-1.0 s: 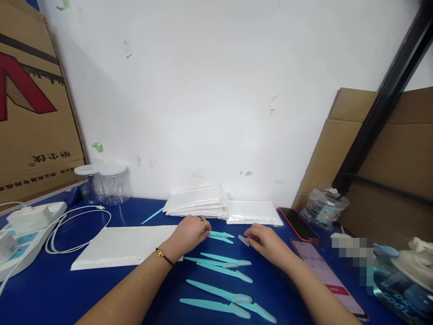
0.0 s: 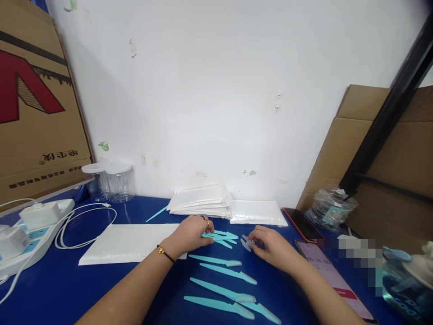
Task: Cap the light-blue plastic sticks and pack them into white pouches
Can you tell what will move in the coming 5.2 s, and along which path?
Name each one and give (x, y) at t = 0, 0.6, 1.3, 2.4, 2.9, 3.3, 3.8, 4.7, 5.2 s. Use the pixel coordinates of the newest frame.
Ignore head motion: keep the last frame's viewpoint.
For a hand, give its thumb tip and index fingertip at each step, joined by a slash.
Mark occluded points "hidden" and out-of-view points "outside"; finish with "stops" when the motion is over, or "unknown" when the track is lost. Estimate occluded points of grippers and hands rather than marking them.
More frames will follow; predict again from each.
light-blue plastic stick: (220, 305) (220, 305) (220, 305) (220, 305) (220, 305) (220, 305) (220, 305) (230, 273) (220, 257)
light-blue plastic stick: (256, 307) (256, 307) (256, 307) (256, 307) (256, 307) (246, 284) (218, 247) hidden hidden
light-blue plastic stick: (223, 291) (223, 291) (223, 291) (233, 272) (217, 244) hidden hidden hidden hidden
light-blue plastic stick: (215, 260) (225, 255) hidden hidden hidden hidden hidden hidden hidden
small translucent cap: (246, 312) (246, 312) (246, 312) (246, 312) (246, 312) (246, 312) (246, 312) (246, 278) (253, 242)
small translucent cap: (271, 315) (271, 315) (271, 315) (271, 315) (271, 315) (263, 293) (259, 248) hidden hidden
small translucent cap: (247, 298) (247, 298) (247, 298) (248, 277) (253, 246) hidden hidden hidden hidden
left hand: (212, 241)/(212, 235) (214, 254)/(217, 259) (219, 272)/(219, 270) (223, 276)/(223, 273) (215, 251)/(216, 240) (227, 283)/(225, 278) (209, 245)/(207, 245) (220, 275)/(218, 274) (212, 260)/(212, 261)
right hand: (254, 245)/(250, 246) (240, 258)/(237, 261) (250, 281)/(249, 276) (247, 286)/(249, 280) (256, 249)/(256, 247) (266, 307)/(265, 293) (261, 255)/(265, 259) (250, 283)/(252, 284) (258, 241)/(255, 246)

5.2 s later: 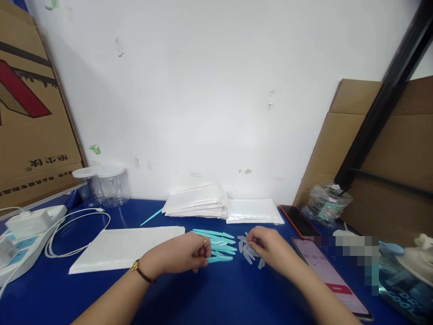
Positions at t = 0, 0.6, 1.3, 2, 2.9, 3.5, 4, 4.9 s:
light-blue plastic stick: (213, 259) (214, 252) (217, 261) (219, 256) (217, 284) stops
light-blue plastic stick: hidden hidden hidden hidden (216, 251) (225, 259) (227, 260) (224, 269)
small translucent cap: hidden hidden (242, 257) (238, 260) (239, 290) stops
left hand: (206, 263)/(206, 263) (210, 245)/(210, 248) (210, 260)/(212, 261) (210, 257)/(213, 257) (204, 251)/(207, 252) (211, 264)/(213, 261) (216, 266)/(216, 269) (207, 244)/(206, 246)
right hand: (253, 241)/(250, 246) (254, 251)/(254, 252) (251, 253)/(246, 251) (240, 264)/(240, 263) (268, 264)/(262, 262) (241, 268)/(240, 268) (240, 267)/(233, 265) (258, 261)/(256, 255)

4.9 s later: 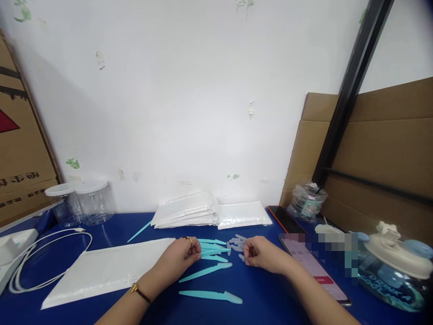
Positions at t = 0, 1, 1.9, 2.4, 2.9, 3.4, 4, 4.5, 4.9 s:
light-blue plastic stick: (208, 257) (215, 271) (206, 275) stops
light-blue plastic stick: hidden hidden hidden hidden hidden (200, 251) (204, 253) (209, 250) (212, 255)
left hand: (199, 255)/(198, 256) (208, 274)/(209, 272) (198, 255)/(196, 257) (198, 252)/(196, 254) (197, 252)/(196, 253) (195, 254)/(199, 251) (197, 249)/(194, 256) (199, 247)/(199, 254) (205, 253)/(204, 260)
right hand: (250, 265)/(248, 259) (235, 273)/(235, 272) (234, 246)/(232, 248) (233, 251)/(235, 255) (232, 253)/(233, 256) (249, 246)/(243, 248) (246, 255)/(238, 251) (230, 245)/(235, 245) (223, 252)/(228, 252)

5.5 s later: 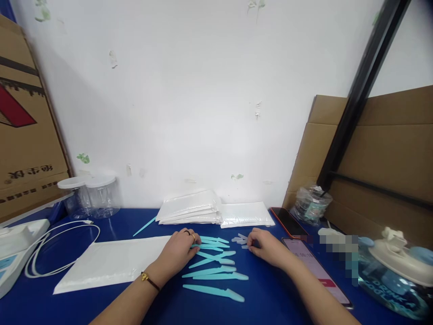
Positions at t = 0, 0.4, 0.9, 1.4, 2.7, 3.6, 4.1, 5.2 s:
light-blue plastic stick: (206, 246) (207, 245) (211, 243) (213, 243) (210, 257) (210, 257) hidden hidden
left hand: (196, 247)/(199, 247) (197, 241)/(196, 248) (199, 239)/(198, 247) (200, 240)/(199, 247) (196, 254)/(197, 255) (199, 251)/(198, 252) (204, 254)/(206, 250) (198, 243)/(198, 246)
right hand: (253, 249)/(250, 249) (242, 242)/(246, 244) (237, 243)/(237, 243) (234, 243)/(235, 243) (240, 240)/(240, 243) (231, 247)/(228, 247) (238, 242)/(235, 241) (235, 240)/(235, 246)

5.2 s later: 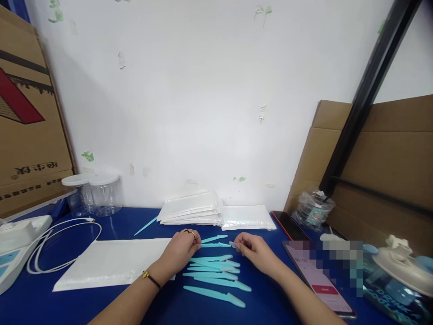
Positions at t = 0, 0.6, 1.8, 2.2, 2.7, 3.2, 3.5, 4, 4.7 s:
bunch of light-blue sticks: hidden hidden hidden hidden hidden hidden hidden (223, 282) (231, 258)
light-blue plastic stick: (212, 238) (212, 238) (212, 243) (213, 237) (215, 238) (218, 242) (217, 251) hidden hidden
small translucent cap: hidden hidden (238, 241) (241, 235) (238, 238) (235, 242) (233, 252) hidden hidden
left hand: (199, 244)/(199, 247) (201, 247)/(201, 249) (198, 240)/(198, 247) (201, 231)/(198, 240) (201, 231)/(198, 239) (206, 234)/(203, 242) (206, 244)/(204, 248) (215, 291)/(219, 275) (239, 260)/(236, 264)
right hand: (236, 243)/(236, 249) (233, 246)/(233, 251) (242, 244)/(241, 244) (243, 233)/(244, 235) (242, 233)/(243, 238) (237, 237)/(237, 243) (233, 248)/(234, 252) (233, 295)/(223, 274) (223, 268)/(215, 227)

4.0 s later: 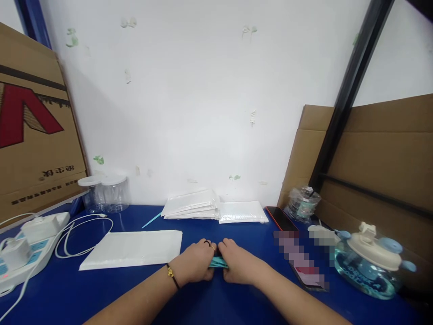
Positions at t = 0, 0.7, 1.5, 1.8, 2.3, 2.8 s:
white pouch: (134, 249) (134, 249) (134, 249) (134, 249) (138, 251) (171, 264)
bunch of light-blue sticks: (218, 263) (222, 240) (220, 296) (230, 257) (235, 253) (237, 207)
left hand: (211, 270)/(215, 258) (230, 243)/(228, 246) (238, 310)/(225, 293) outside/(217, 278) (170, 255)/(175, 227) (194, 242)/(209, 222)
right hand: (226, 273)/(219, 257) (214, 244)/(209, 214) (223, 285)/(197, 280) (227, 230)/(229, 242) (221, 237)/(219, 236) (214, 203)/(206, 191)

